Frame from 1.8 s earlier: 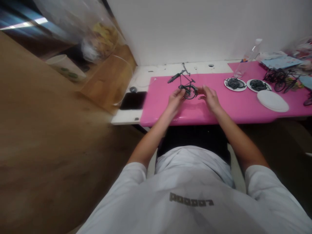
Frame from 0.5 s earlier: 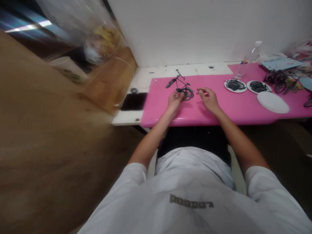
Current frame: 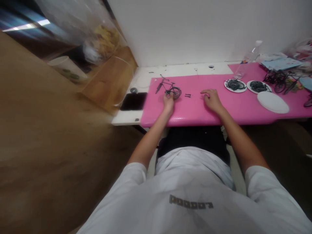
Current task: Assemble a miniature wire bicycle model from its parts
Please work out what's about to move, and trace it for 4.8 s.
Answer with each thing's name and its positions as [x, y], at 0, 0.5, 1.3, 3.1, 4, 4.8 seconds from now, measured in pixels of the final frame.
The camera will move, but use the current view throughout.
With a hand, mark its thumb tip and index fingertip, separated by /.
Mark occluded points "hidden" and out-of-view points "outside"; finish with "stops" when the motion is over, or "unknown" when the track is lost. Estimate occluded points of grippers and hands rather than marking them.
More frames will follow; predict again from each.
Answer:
miniature black wire bicycle: [169, 88] [171, 88] [175, 88] [179, 88] stops
left hand: [174, 89]/[172, 89] [175, 90]/[172, 91] [180, 91]/[175, 91] [182, 93]/[182, 94] stops
right hand: [204, 96]/[200, 95] [197, 102]/[193, 103] [200, 98]/[196, 98] unknown

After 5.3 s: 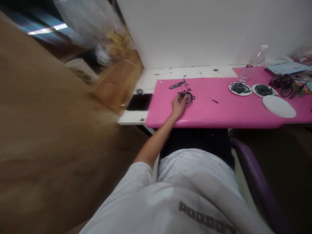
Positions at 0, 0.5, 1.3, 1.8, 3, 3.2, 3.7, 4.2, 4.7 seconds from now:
miniature black wire bicycle: [183, 90] [183, 90] [184, 91] [185, 91] [186, 92] [191, 94] [191, 95] [193, 96] [193, 96]
left hand: [187, 95]/[186, 96] [188, 95]/[187, 97] [188, 95]/[187, 97] [188, 96]/[187, 97] [190, 97]/[189, 97] [193, 100]/[193, 98] [194, 101]/[193, 100] [195, 101]/[195, 100] [197, 104]/[195, 101]

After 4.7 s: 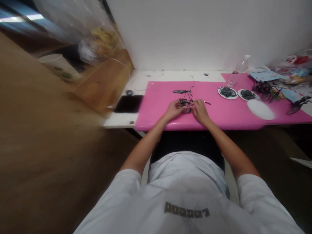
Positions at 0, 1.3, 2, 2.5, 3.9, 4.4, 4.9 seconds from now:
miniature black wire bicycle: [185, 99] [183, 99] [183, 99] [183, 99] [172, 93] [172, 93] [176, 94]
left hand: [188, 107]/[186, 103] [186, 106]/[184, 102] [186, 107]/[184, 102] [185, 108]/[183, 103] [178, 98]/[174, 96] [178, 99]/[175, 97] [181, 99]/[178, 98]
right hand: [190, 106]/[188, 107] [189, 107]/[189, 107] [189, 108]/[191, 106] [188, 108]/[190, 108] [185, 97]/[184, 99] [188, 100]/[187, 101] [191, 99]/[191, 100]

